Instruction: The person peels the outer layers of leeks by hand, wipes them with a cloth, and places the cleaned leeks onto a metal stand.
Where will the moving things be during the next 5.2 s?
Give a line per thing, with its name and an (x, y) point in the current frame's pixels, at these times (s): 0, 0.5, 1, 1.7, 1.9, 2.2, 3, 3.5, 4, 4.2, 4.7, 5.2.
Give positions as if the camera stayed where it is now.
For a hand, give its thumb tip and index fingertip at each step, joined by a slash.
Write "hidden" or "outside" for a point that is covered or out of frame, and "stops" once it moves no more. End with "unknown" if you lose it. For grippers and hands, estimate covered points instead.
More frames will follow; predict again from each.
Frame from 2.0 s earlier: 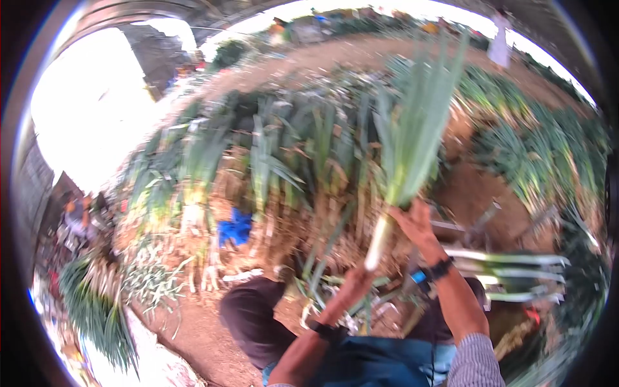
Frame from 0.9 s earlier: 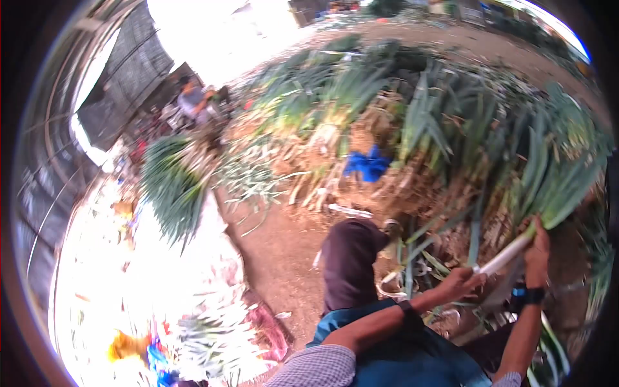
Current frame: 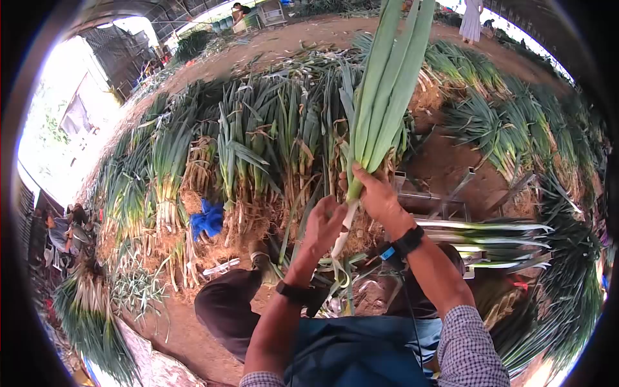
leek with long white stalk: (357, 184) (356, 188) (356, 189) (367, 191) (354, 186) (361, 187) (394, 164) (402, 157) (420, 141) (419, 142) (439, 140) (435, 173)
left hand: (341, 205)/(336, 199) (345, 213)/(344, 206) (336, 209)/(338, 208) (344, 216)/(354, 220) (343, 209)/(344, 209) (352, 209)/(344, 204) (338, 270)/(333, 255) (345, 249)/(346, 259) (308, 304)/(301, 295) (324, 267)/(306, 238) (351, 235)/(357, 244) (341, 246)/(334, 246)
right hand: (357, 164)/(350, 165) (356, 172)/(348, 172) (365, 165)/(350, 168) (384, 165)/(358, 172) (346, 185)/(355, 164) (358, 184)/(362, 170) (381, 147)/(382, 150) (389, 145)/(391, 153) (407, 134)/(409, 143) (400, 139)/(404, 145) (455, 129)/(435, 132) (443, 154)/(439, 148)

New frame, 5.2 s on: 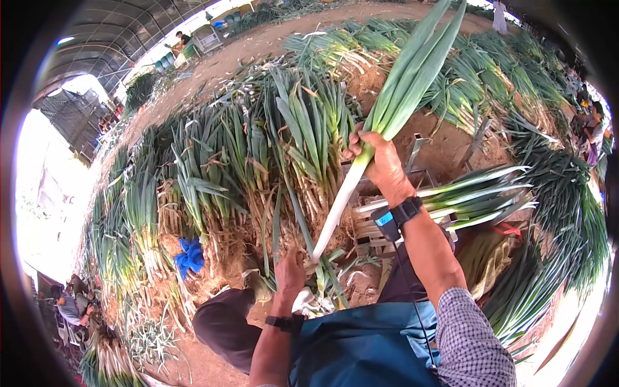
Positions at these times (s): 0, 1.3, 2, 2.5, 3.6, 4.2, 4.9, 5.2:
leek with long white stalk: (368, 153) (433, 130) (457, 159) (431, 172) (433, 187) (429, 187) (425, 185) (423, 181)
left hand: (303, 249)/(298, 250) (323, 221)/(314, 214) (370, 186)/(368, 183) (364, 189)/(362, 185) (400, 196)/(390, 185) (399, 209)/(390, 195) (385, 210)/(377, 197) (384, 212)/(379, 200)
right hand: (363, 133)/(359, 128) (446, 109)/(441, 107) (466, 157)/(461, 164) (436, 178)/(435, 170) (433, 186)/(433, 185) (430, 187)/(431, 187) (425, 189)/(426, 183) (424, 184)/(424, 179)

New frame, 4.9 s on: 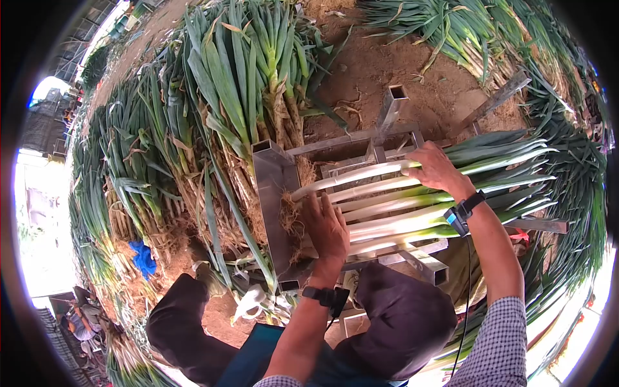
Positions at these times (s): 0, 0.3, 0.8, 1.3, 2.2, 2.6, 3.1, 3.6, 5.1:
leek with long white stalk: (408, 164) (405, 158) (410, 167) (463, 122) (497, 360) (457, 354) hidden hidden hidden
bunch of leek leaves and peelings: (251, 298) (251, 298) (251, 298) (251, 298) (251, 298) (251, 298) (251, 298) (251, 298) (268, 293)
left hand: (338, 209)/(323, 191) (338, 210)/(330, 192) (338, 212)/(335, 197) (347, 221)/(338, 203) (284, 308)/(287, 302) (275, 320)/(276, 306) (202, 277)/(200, 263) (218, 247)/(196, 241) (276, 305)/(275, 306)
right hand: (408, 172)/(410, 161) (407, 164)/(407, 152) (411, 173)/(410, 161) (466, 125)/(452, 115) (492, 359)/(491, 362) (453, 358)/(454, 355) outside (234, 259)/(248, 243) (263, 277)/(265, 270)

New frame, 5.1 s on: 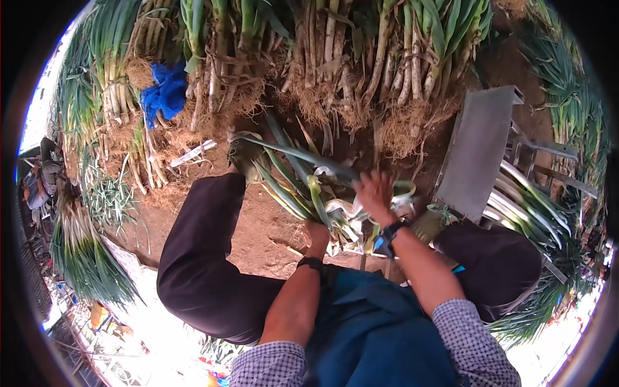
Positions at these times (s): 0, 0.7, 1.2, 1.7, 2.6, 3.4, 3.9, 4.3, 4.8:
single narrow green leek leaf: hidden hidden (373, 143) (373, 143) (314, 56) hidden hidden hidden hidden
unpeeled leek with fanned leaves: hidden hidden hidden (435, 54) (435, 54) (435, 53) outside (360, 12) (367, 5)
left hand: (322, 215)/(316, 215) (347, 216)/(346, 210) (115, 284)/(82, 234) (130, 186)/(118, 157) (166, 184)/(157, 147) (208, 191)/(185, 147) (241, 203)/(218, 151) (251, 198)/(236, 144) (264, 200)/(242, 144)
right hand: (357, 182)/(362, 175) (341, 198)/(340, 199) unknown

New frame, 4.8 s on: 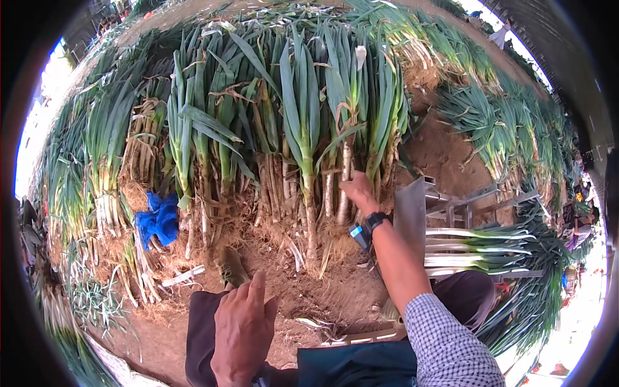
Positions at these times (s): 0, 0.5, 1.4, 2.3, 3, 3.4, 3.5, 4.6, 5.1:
leek with dry brown outer skin: (348, 135) (480, 169) (450, 296) (462, 329) outside outside (451, 379) (430, 357) (470, 338)
left hand: (276, 302)/(260, 274) (329, 270)/(329, 268) (327, 321)/(324, 309) (328, 333)/(328, 333) (343, 333)/(343, 340) (353, 351)/(351, 357) (349, 357)/(347, 362) (325, 316)/(336, 320) (330, 309)/(342, 311)
right hand: (340, 184)/(346, 182) (339, 190)/(356, 191) (355, 226)/(339, 234) (349, 205)/(341, 201) (348, 258)/(347, 258) (370, 233)/(354, 244) (359, 215)/(346, 223) (376, 192)/(367, 190) (347, 284)/(356, 285)

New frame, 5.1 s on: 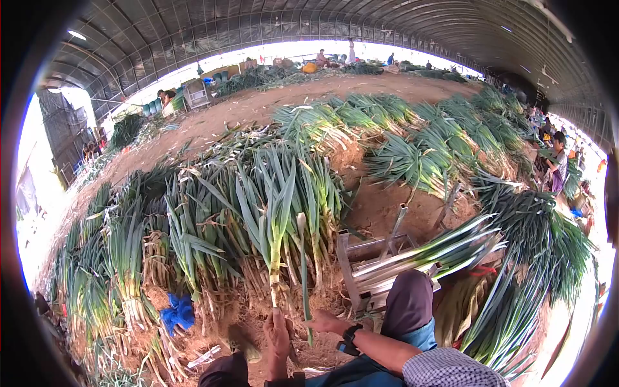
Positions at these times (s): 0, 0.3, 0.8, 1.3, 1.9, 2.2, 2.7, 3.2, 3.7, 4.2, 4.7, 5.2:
leek with dry brown outer skin: (275, 263) (274, 274) (276, 257) (288, 269) (304, 240) (308, 241) (304, 248) (311, 250) (307, 252) (318, 240) (317, 238) (324, 234)
left hand: (274, 311)/(287, 317) (272, 325)/(289, 327) (277, 312)/(289, 318) (283, 284)/(295, 285) (287, 306)/(299, 308) (312, 304)/(303, 300) (308, 275)/(304, 277) (309, 277)/(309, 275) (301, 279)/(299, 279) (298, 294)/(306, 294) (298, 263)/(296, 262) (317, 266)/(314, 262)
right hand: (304, 313)/(314, 315) (296, 250)/(293, 257) (271, 247)/(270, 241) (283, 258)/(281, 252) (308, 219)/(299, 213) (302, 226)/(297, 223) (300, 232)/(295, 231) (305, 231)/(300, 234) (297, 250)/(295, 243) (327, 211)/(308, 226) (321, 211)/(308, 224) (333, 204)/(318, 222)

